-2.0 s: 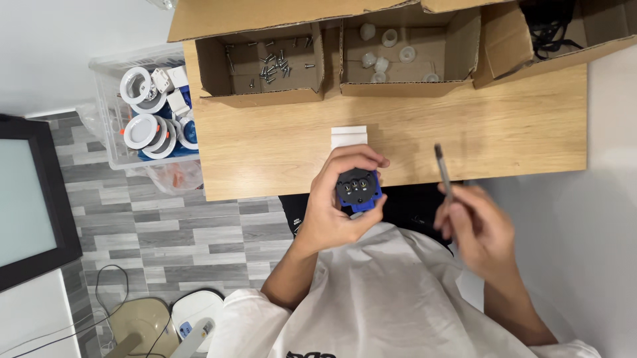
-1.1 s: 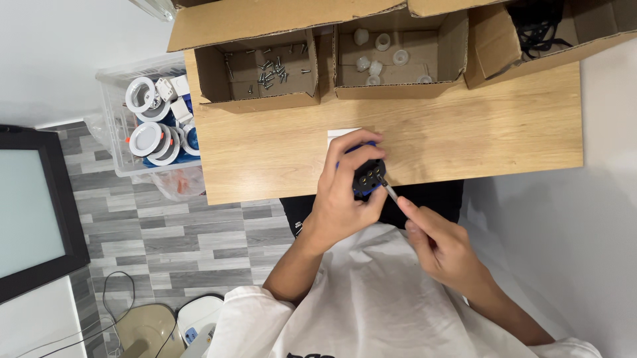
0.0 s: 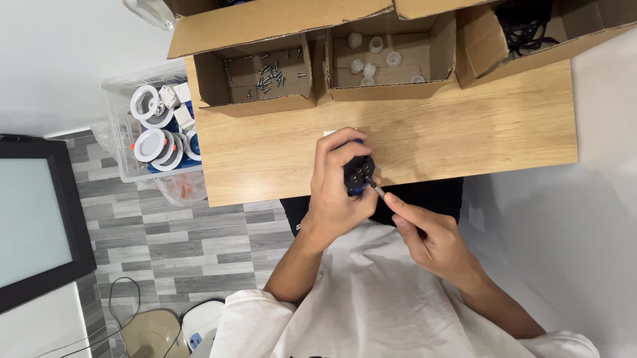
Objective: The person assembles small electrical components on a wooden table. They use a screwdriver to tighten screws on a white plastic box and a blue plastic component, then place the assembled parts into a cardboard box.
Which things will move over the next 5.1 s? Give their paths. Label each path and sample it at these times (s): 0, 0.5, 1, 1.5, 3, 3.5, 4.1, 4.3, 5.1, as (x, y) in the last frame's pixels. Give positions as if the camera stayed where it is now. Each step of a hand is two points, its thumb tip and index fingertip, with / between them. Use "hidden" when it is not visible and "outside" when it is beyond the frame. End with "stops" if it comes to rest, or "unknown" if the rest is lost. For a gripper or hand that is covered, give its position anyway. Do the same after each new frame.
blue and black socket with flip lid: (358, 172) (367, 174) (350, 165) (363, 169) (344, 212) (370, 202) (386, 210) (388, 208) (385, 214)
orange-handled screwdriver: (386, 198) (388, 197) (386, 196) (381, 197) (444, 138) stops
left hand: (367, 171)/(366, 149) (374, 170)/(377, 151) (358, 164)/(360, 142) (366, 164)/(372, 145) (346, 241)/(349, 189) (345, 181)/(395, 183) (361, 185)/(395, 181) (371, 191)/(404, 195) (374, 184)/(405, 202)
right hand: (399, 217)/(388, 195) (401, 217)/(389, 195) (399, 213)/(385, 194) (396, 214)/(382, 196) (425, 131)/(416, 129) (398, 211)/(408, 181) (380, 225)/(391, 191) (406, 217)/(400, 190) (397, 213)/(403, 191)

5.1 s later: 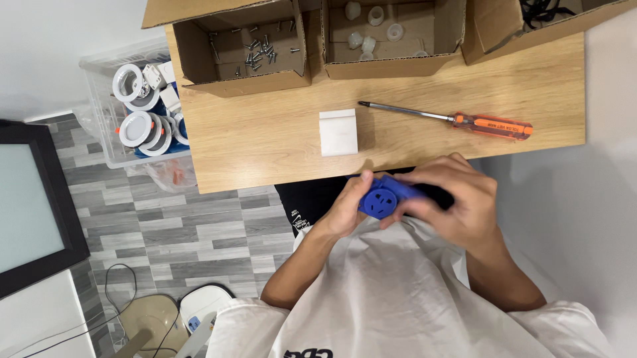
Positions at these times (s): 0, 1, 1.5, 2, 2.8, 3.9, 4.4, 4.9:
blue and black socket with flip lid: (383, 199) (380, 199) (387, 194) (383, 190) (380, 188) (376, 182) (379, 173) (373, 176)
left hand: (371, 168)/(404, 186) (398, 228)/(388, 166) (404, 224)/(378, 161) (384, 214)/(376, 165) (386, 206)/(373, 168) (385, 208)/(366, 152) (379, 192)/(373, 162) (382, 197)/(377, 148)
right hand: (397, 198)/(403, 175) (409, 220)/(412, 166) (407, 198)/(401, 173) (410, 207)/(407, 164) (409, 192)/(401, 156) (392, 196)/(393, 173) (397, 185)/(397, 146) (388, 186)/(387, 181)

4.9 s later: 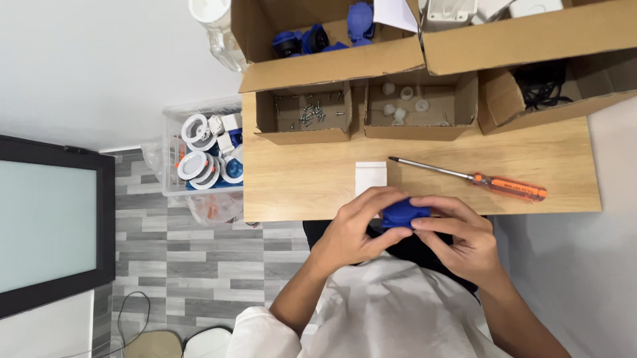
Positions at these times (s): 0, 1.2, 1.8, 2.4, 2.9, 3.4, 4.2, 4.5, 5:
blue and black socket with flip lid: (402, 214) (309, 41) stops
empty white plastic box: (371, 177) (371, 177) (371, 186) (398, 213) (398, 206) (398, 213) (408, 214) (409, 212) (400, 212)
left hand: (409, 232)/(407, 191) (380, 189)/(362, 149) (394, 202)/(375, 162) (405, 244)/(390, 188) (381, 222)/(392, 180) (405, 242)/(384, 190) (407, 243)/(390, 190) (407, 240)/(386, 182) (406, 233)/(382, 181)
right hand: (414, 227)/(413, 221) (420, 209)/(426, 189) (413, 206)/(414, 190) (418, 236)/(421, 192) (399, 229)/(418, 202) (429, 236)/(426, 184) (428, 247)/(427, 181) (417, 239)/(424, 186) (413, 237)/(427, 178)

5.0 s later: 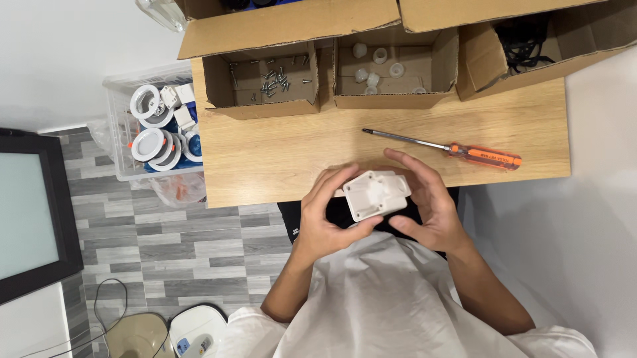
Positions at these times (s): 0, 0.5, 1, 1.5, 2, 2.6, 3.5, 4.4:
empty white plastic box: (376, 195) (384, 189) (378, 196) (381, 194) (382, 194) (380, 191) (380, 191) outside
left hand: (383, 217)/(356, 162) (373, 224)/(365, 165) (369, 215)/(361, 175) (374, 230)/(359, 164) (381, 226)/(371, 189) (377, 224)/(361, 165) (373, 218)/(361, 160) (363, 175)/(348, 154)
right hand: (390, 219)/(405, 155) (392, 209)/(399, 171) (395, 230)/(403, 165) (383, 207)/(385, 199) (392, 215)/(400, 160) (384, 207)/(393, 181) (386, 211)/(387, 181) outside

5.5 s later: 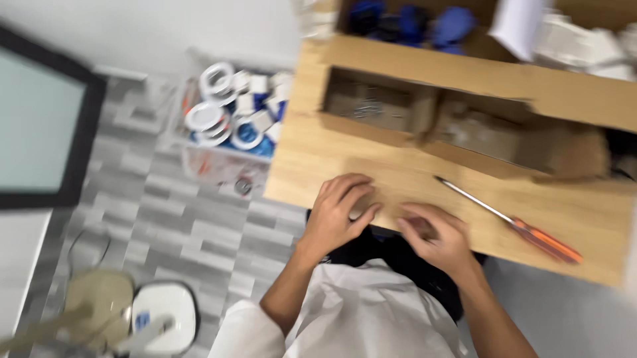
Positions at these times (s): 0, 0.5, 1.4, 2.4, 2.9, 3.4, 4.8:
white box with blue socket attached: (261, 121) (261, 121) (219, 132) (363, 215) (379, 222) stops
white threaded plastic cap: hidden hidden hidden (371, 209) (389, 222) stops
left hand: (378, 207)/(373, 190) (225, 123)/(215, 116) (228, 129)/(210, 125) (367, 239)/(356, 201) (388, 242)/(386, 210) (403, 233)/(403, 218) (405, 234)/(381, 230)
right hand: (399, 216)/(401, 203) (383, 212)/(383, 207) (368, 213)/(367, 212) (385, 243)/(400, 206) (385, 239)/(402, 204) (383, 236)/(401, 204) (388, 230)/(400, 206)

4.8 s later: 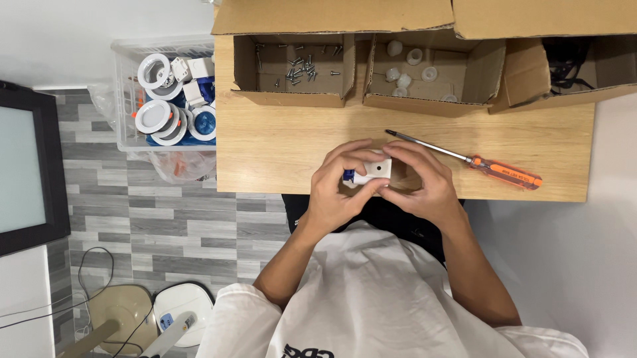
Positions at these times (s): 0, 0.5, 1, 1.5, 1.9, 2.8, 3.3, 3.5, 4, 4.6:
orange-handled screwdriver: (465, 158) (465, 158) (465, 158) (465, 158) (465, 158) (465, 158) (462, 160) (464, 163) (474, 198) (466, 196)
white box with blue socket attached: (367, 172) (370, 172) (369, 172) (370, 171) (371, 170) (373, 174) (363, 168) (356, 159) (358, 164) (362, 168)
white threaded plastic cap: (378, 168) (380, 166) (378, 165) (370, 137) (375, 92) (414, 96) stops
left hand: (391, 178)/(364, 176) (390, 177)/(383, 160) (387, 173)/(383, 160) (381, 150)/(381, 127) (393, 113)/(398, 106) (396, 179)/(400, 179) (337, 184)/(389, 167) (342, 178)/(375, 156) (379, 192)/(367, 156) (389, 188)/(368, 155)
right hand: (375, 176)/(384, 149) (374, 181)/(388, 151) (373, 183)/(386, 150) (373, 184)/(386, 151) (374, 186)/(387, 153) (403, 190)/(426, 154) (481, 173)/(500, 161) (481, 176)/(499, 171) (526, 207)/(532, 198) (514, 205)/(518, 196)

